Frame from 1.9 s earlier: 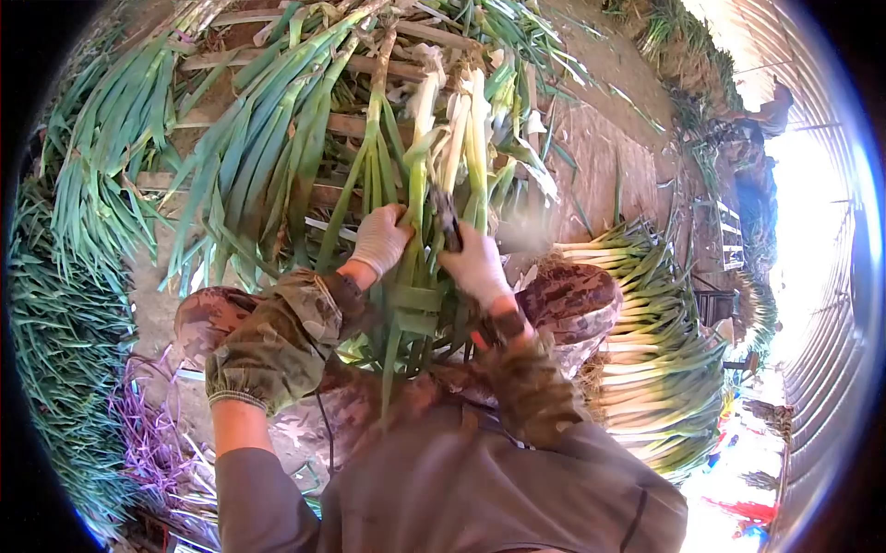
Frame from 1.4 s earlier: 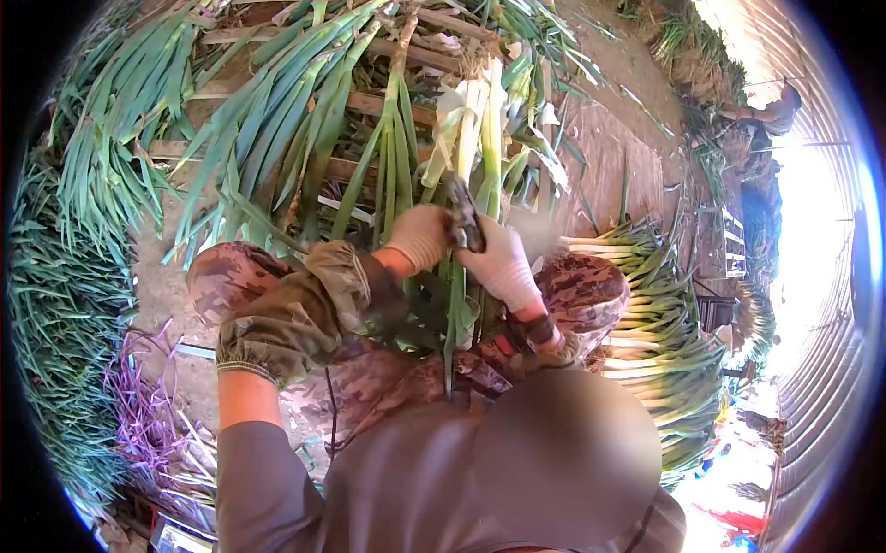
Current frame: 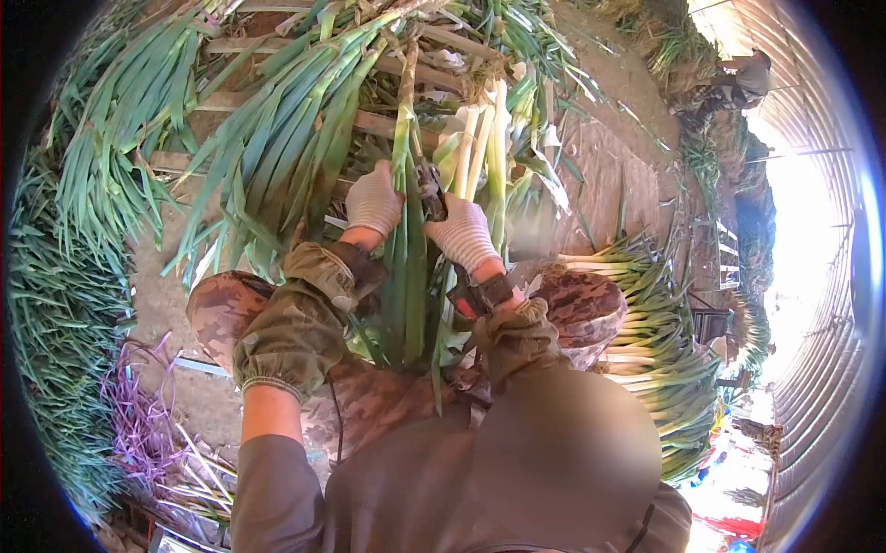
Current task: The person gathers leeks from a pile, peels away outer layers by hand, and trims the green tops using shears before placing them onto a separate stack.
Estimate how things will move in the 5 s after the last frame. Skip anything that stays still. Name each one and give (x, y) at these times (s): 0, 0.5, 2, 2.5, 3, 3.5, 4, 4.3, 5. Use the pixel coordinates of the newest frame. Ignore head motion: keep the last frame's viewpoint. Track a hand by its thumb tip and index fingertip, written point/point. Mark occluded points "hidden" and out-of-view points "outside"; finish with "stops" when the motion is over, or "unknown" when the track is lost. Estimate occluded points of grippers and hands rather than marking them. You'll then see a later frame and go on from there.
metal trimming tool: (431, 191) (429, 206) (444, 144) (471, 180) (425, 200) (458, 206) (444, 221) (418, 235) (474, 240)
single leek: (401, 159) (401, 168) (415, 158) (459, 183) (426, 167) stops
single leek: hidden hidden hidden hidden (358, 89) (352, 92) (385, 141) (382, 141) (402, 136)
left hand: (399, 192)/(387, 178) (397, 203)/(387, 180) (404, 205)/(399, 180) (455, 260)/(459, 230) (348, 159)/(336, 126) (323, 138)/(318, 123) (376, 206)/(366, 192) (362, 193)/(343, 164) (395, 143)/(407, 169)
right hand: (430, 224)/(444, 213) (428, 240)/(445, 227) (445, 171)/(457, 163) (474, 211)/(487, 202) (431, 239)/(437, 217) (456, 249)/(462, 222) (438, 265)/(449, 237) (418, 277)/(429, 249) (465, 286)/(474, 252)

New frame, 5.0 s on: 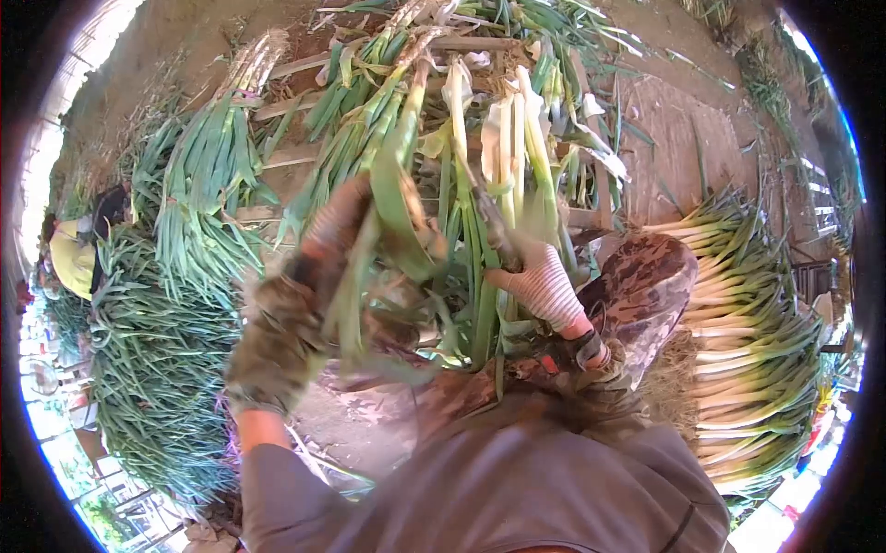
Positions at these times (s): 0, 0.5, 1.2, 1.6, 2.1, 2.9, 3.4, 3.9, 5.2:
metal trimming tool: (494, 228) (483, 305) (478, 300) (477, 282) (466, 229) (450, 150) (484, 205) (496, 307) (472, 265)
single leek: (395, 159) (433, 229) (434, 222) (434, 222) (432, 221) (432, 210) (440, 229) (444, 246) (431, 240)
left hand: (383, 168)/(407, 183) (408, 264)/(442, 262) (418, 267)/(443, 264) (419, 266)/(444, 265) (423, 273)/(439, 268) (426, 266)/(439, 258) (433, 272)/(436, 254) (455, 281)/(433, 254) (439, 283)/(424, 250)
right hand: (491, 272)/(501, 239) (495, 350)/(502, 312) (485, 339)/(494, 310) (480, 321)/(493, 298) (466, 265)/(482, 253) (447, 176)/(464, 169) (486, 244)/(499, 232) (505, 346)/(511, 312) (477, 300)/(492, 282)

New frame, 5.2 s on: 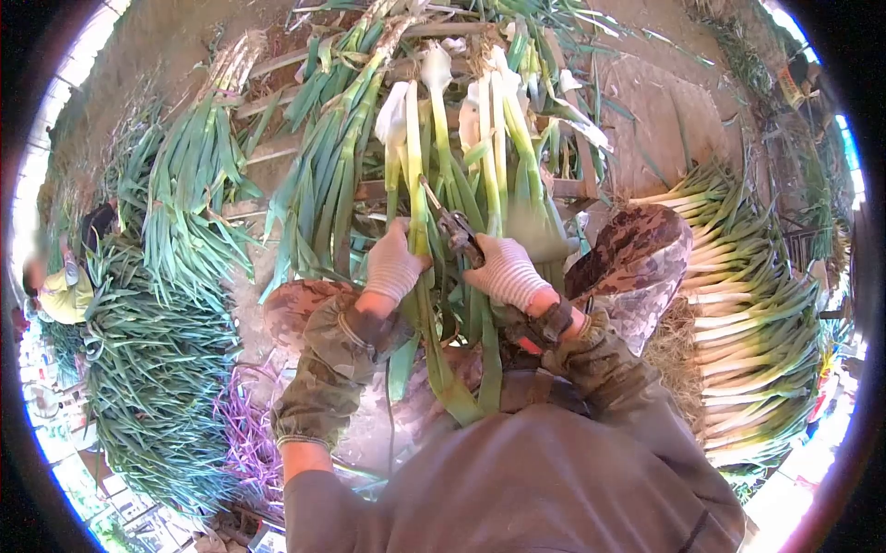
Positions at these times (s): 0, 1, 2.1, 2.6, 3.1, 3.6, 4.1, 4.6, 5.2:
metal trimming tool: (460, 238) (464, 153) (500, 176) (515, 177) (522, 194) (529, 209) (535, 195) (528, 198) (553, 226)
bunch of peeled leeks: (508, 180) (508, 180) (508, 180) (508, 180) (487, 169) (501, 174) (504, 184) stops
single leek: (443, 155) (443, 155) (435, 108) (433, 109) hidden hidden hidden hidden hidden
single leek: (417, 214) (412, 199) (417, 118) (418, 116) hidden hidden hidden hidden hidden
left hand: (427, 258)/(410, 226) (435, 241)/(420, 218) (446, 134)/(434, 134) (447, 145)/(429, 141) (474, 162)/(463, 150) (485, 192)/(471, 177) (495, 204)/(484, 186) (502, 206)/(498, 191) (488, 199)/(494, 196)
right hand: (467, 272)/(481, 254) (464, 178)/(479, 171) (497, 208)/(495, 193) (505, 205)/(505, 192) (528, 218)/(534, 202) (538, 236)/(542, 216) (539, 230)/(547, 212) (532, 225)/(542, 205) (551, 250)/(556, 229)

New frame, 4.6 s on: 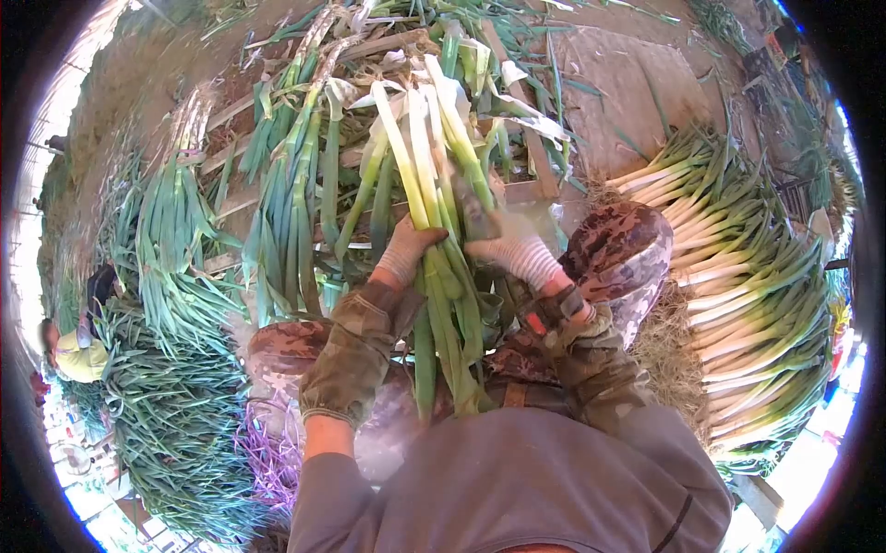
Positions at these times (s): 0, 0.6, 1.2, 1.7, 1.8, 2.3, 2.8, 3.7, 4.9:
metal trimming tool: (473, 214) (503, 240) (482, 225) (527, 185) (527, 182) (536, 188) (536, 188) hidden hidden
bunch of peeled leeks: (438, 214) (433, 219) (420, 217) (434, 198) (435, 199) (433, 197) (430, 199) (432, 200) (416, 149)
left hand: (445, 230)/(443, 212) (422, 230)/(432, 222) (413, 240)/(429, 231) (402, 230)/(418, 227) (406, 233)/(422, 228) (405, 225)/(417, 224) (404, 228)/(420, 222) (398, 232)/(414, 208) (402, 218)/(383, 178)
right hand: (473, 247)/(486, 221) (494, 272)/(502, 245) (498, 267)/(505, 241) (526, 214)/(551, 194) (535, 206)/(560, 189) (470, 178)/(479, 171) (457, 191)/(476, 174) (460, 163)/(478, 161) (370, 167)/(367, 139)

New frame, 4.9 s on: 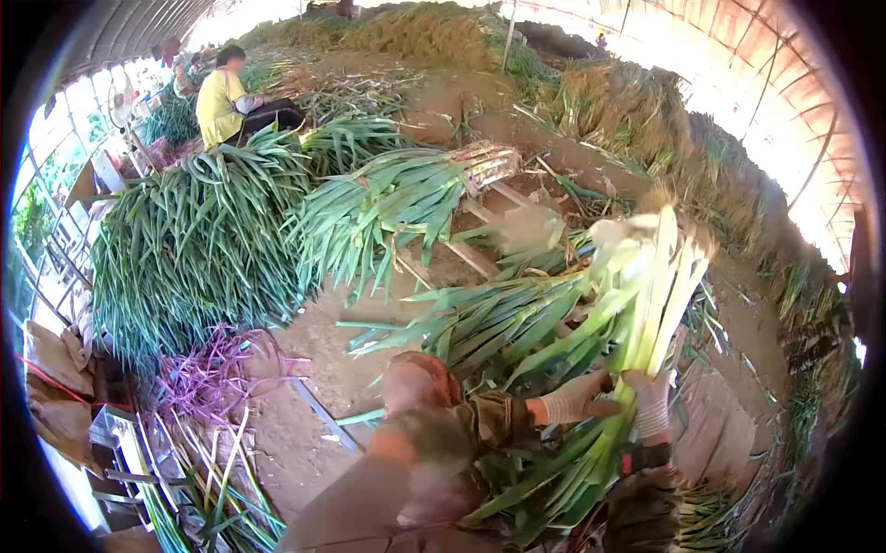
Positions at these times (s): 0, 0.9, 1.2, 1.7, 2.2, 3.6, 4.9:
bunch of peeled leeks: (630, 380) (651, 498) (633, 514) (662, 542) (667, 538) (622, 514) (614, 519)
bunch of loose leek skins and leaves: (602, 283) (589, 322) (582, 319) (523, 150) (527, 403) hidden hidden
left hand: (617, 410)/(622, 382) (664, 304)/(690, 318) (674, 337)/(674, 345) (536, 258)/(530, 251) (550, 416)/(542, 407) (669, 331)/(649, 323) (616, 443)/(625, 440)
right hand: (627, 373)/(633, 356) (630, 514)/(656, 474) (614, 527)/(642, 493) (649, 545)/(673, 526) (661, 539)/(670, 524) (608, 525)/(636, 498) outside/(605, 541)

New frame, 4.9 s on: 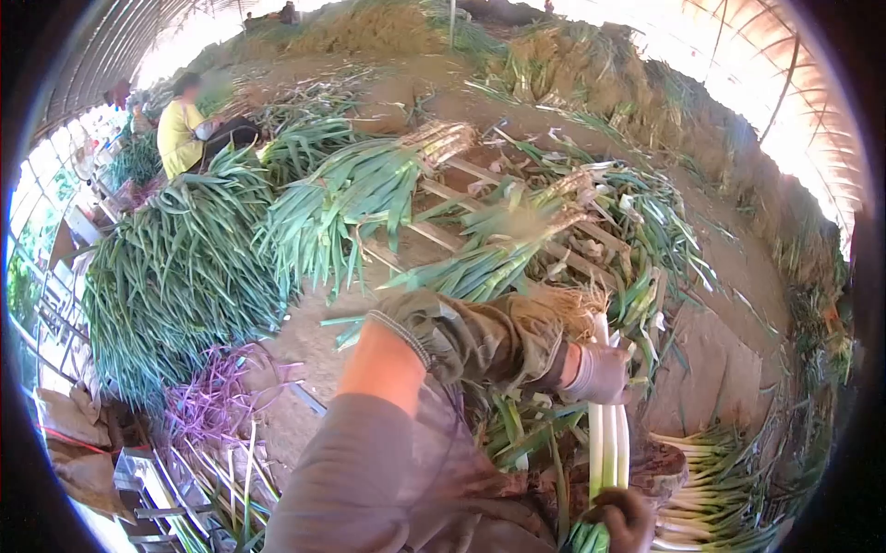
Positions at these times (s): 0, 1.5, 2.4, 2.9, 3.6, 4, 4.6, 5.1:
bunch of peeled leeks: (609, 470) (582, 376) (572, 362) (629, 359) hidden hidden hidden outside
left hand: (601, 392)/(610, 388) (566, 410)/(563, 410) (597, 376)/(578, 391) (665, 352)/(659, 352) (711, 529)/(724, 497) (694, 404)/(693, 385) outside/(707, 543) outside
right hand: (604, 507)/(601, 493) (582, 398)/(574, 396) (564, 429)/(568, 413) (607, 474)/(643, 445) outside unknown

